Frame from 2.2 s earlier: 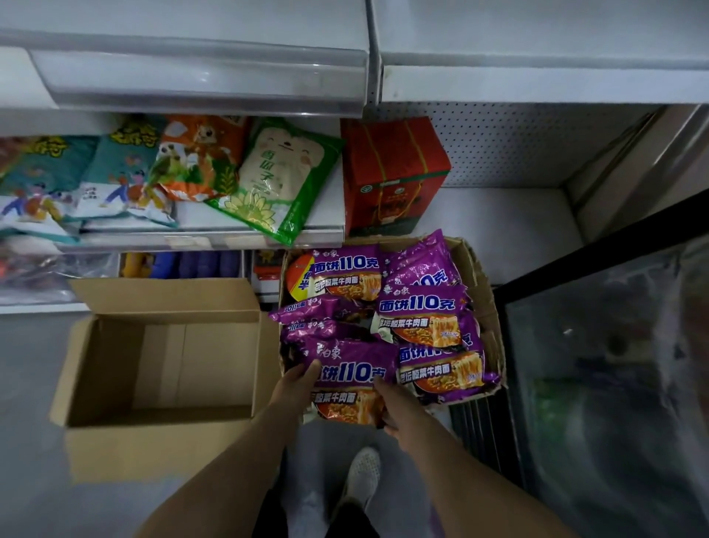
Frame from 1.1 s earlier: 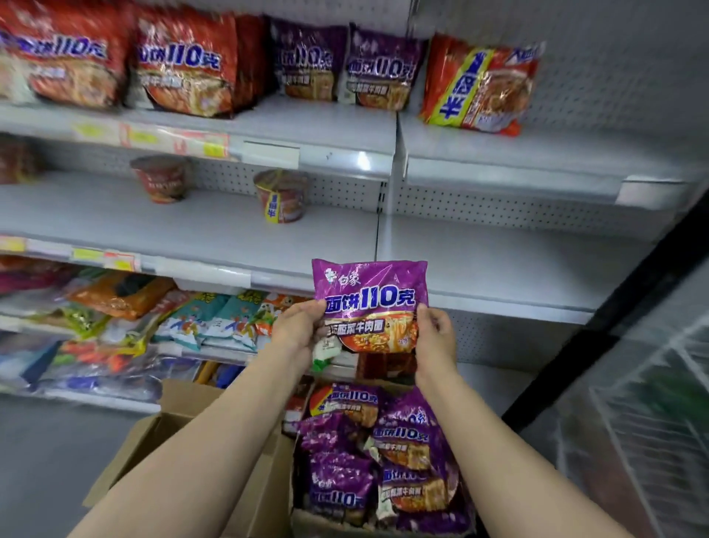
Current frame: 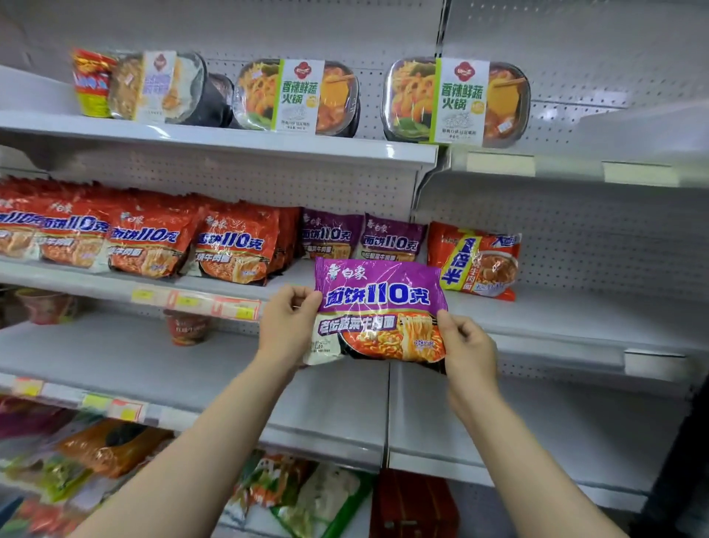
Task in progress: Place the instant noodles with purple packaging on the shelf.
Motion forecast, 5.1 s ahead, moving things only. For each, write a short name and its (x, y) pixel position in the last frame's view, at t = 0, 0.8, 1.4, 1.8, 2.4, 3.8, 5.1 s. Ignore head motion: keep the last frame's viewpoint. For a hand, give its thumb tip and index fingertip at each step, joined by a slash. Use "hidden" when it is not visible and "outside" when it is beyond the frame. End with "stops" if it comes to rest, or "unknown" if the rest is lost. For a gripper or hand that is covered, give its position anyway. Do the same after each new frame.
purple instant noodle packet: (379, 312) (347, 239) (332, 233) (328, 234) (326, 234) (332, 243) (332, 243)
left hand: (316, 292)/(317, 301) (311, 232)/(307, 231) (319, 226)/(318, 231) (326, 235)/(309, 225) (329, 243)/(320, 238) (401, 387)/(400, 400) outside
right hand: (441, 311)/(432, 324) (384, 248)/(386, 252) (364, 243)/(364, 245) (360, 241)/(360, 243) (341, 244)/(345, 244) (449, 389)/(445, 398) outside

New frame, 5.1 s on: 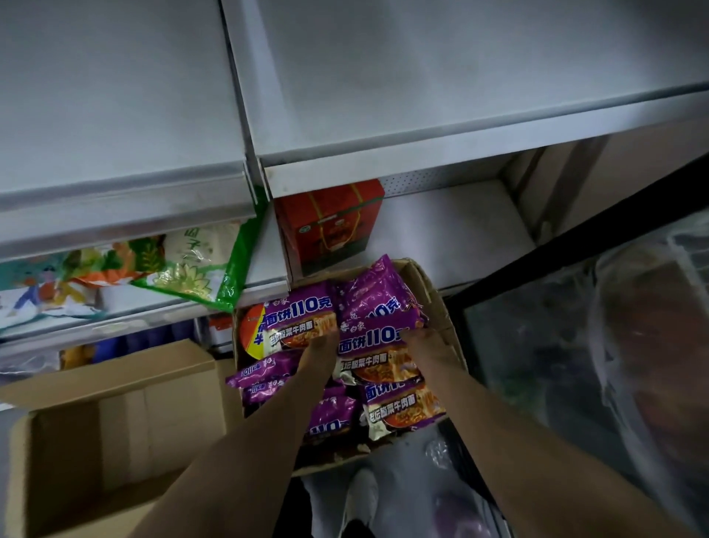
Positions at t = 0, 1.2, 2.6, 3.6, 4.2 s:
purple instant noodle packet: (374, 349) (367, 375) hidden hidden hidden
left hand: (337, 329)/(337, 339) (339, 351)/(321, 354) unknown
right hand: (399, 327)/(401, 337) (392, 340)/(401, 342) unknown

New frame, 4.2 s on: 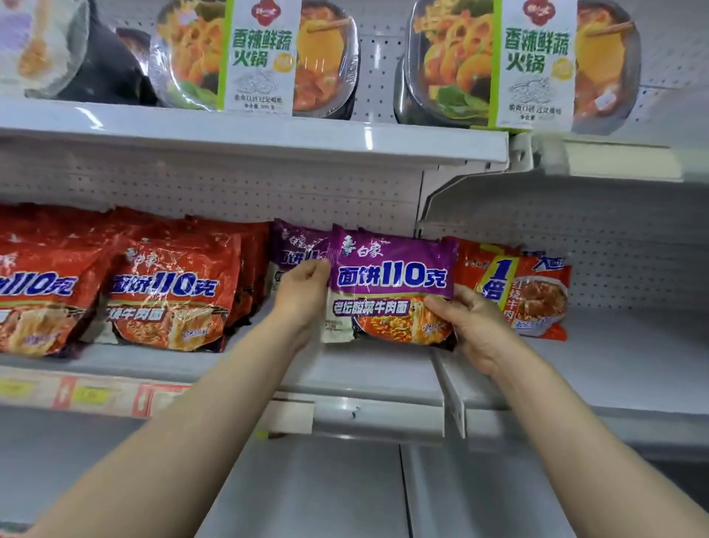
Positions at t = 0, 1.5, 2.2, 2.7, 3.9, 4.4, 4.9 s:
purple instant noodle packet: (390, 288) (396, 269) (391, 270) (391, 267) (404, 317) (402, 320) (392, 304)
left hand: (325, 261)/(339, 271) (367, 273)/(358, 270) (382, 276)/(372, 271) (383, 272)/(370, 267) (405, 309)/(393, 307) (378, 300)/(364, 298) (374, 308)/(363, 292)
right hand: (422, 301)/(430, 286) (419, 281)/(432, 278) (415, 274)/(429, 258) (403, 277)/(422, 256) (459, 310)/(478, 304) (448, 313)/(456, 316) (418, 304)/(437, 285)

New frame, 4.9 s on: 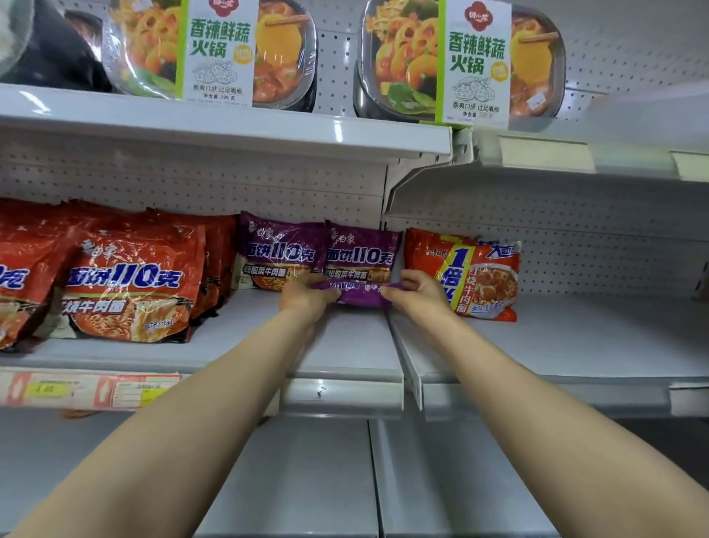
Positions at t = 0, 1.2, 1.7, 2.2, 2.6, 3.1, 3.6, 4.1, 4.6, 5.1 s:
purple instant noodle packet: (357, 292) (357, 259) (359, 261) (356, 261) (357, 257) (369, 320) stops
left hand: (340, 296)/(329, 281) (330, 238)/(316, 229) (346, 264)/(333, 240) (346, 259)/(329, 240) (356, 239)/(337, 249) (409, 283)/(393, 296) (446, 428)/(433, 436) outside outside outside
right hand: (381, 291)/(399, 273) (383, 240)/(398, 227) (361, 269)/(373, 255) (357, 268)/(370, 257) (377, 247)/(389, 247) (440, 284)/(443, 288) (495, 433)/(489, 429) outside outside outside

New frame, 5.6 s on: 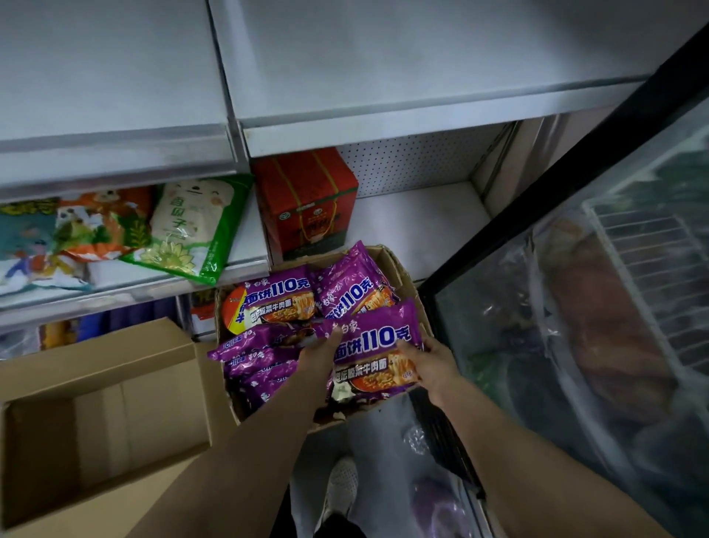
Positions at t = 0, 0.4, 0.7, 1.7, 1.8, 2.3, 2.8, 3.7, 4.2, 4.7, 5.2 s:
purple instant noodle packet: (371, 353) (368, 309) (340, 264) hidden hidden hidden hidden hidden hidden hidden hidden
left hand: (344, 327)/(340, 338) (324, 301)/(321, 311) (265, 255)/(271, 265) unknown
right hand: (393, 348)/(402, 344) (398, 302)/(401, 299) (391, 242)/(393, 249) unknown

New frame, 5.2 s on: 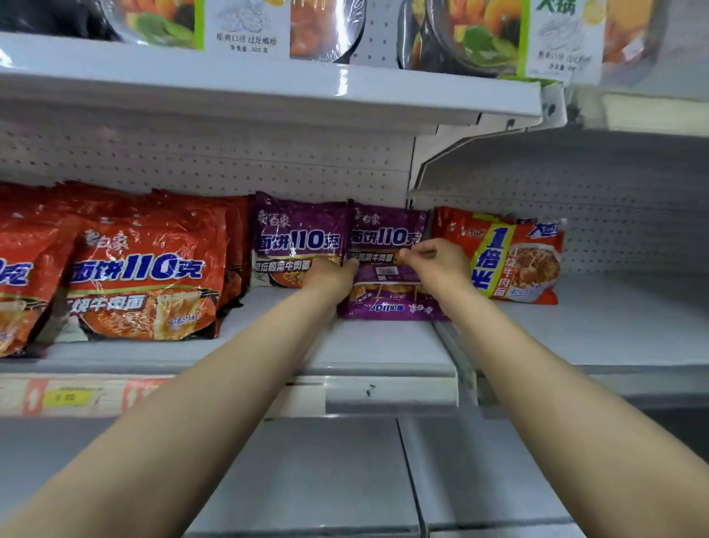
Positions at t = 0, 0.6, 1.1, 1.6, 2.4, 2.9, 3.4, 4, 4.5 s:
purple instant noodle packet: (390, 295) (406, 274) (396, 261) (393, 248) stops
left hand: (356, 255)/(343, 273) (387, 252)/(375, 253) (367, 244)/(356, 241) (378, 241)/(357, 224) (387, 267)/(379, 237) (391, 280)/(376, 248) (389, 268)/(378, 247) (299, 259)/(295, 230) (296, 273)/(295, 238)
right hand: (400, 247)/(411, 247) (440, 261)/(447, 251) (434, 254)/(450, 242) (422, 244)/(430, 235) (416, 277)/(403, 241) (401, 286)/(399, 246) (412, 283)/(403, 244) (363, 284)/(338, 241) (339, 291)/(314, 249)

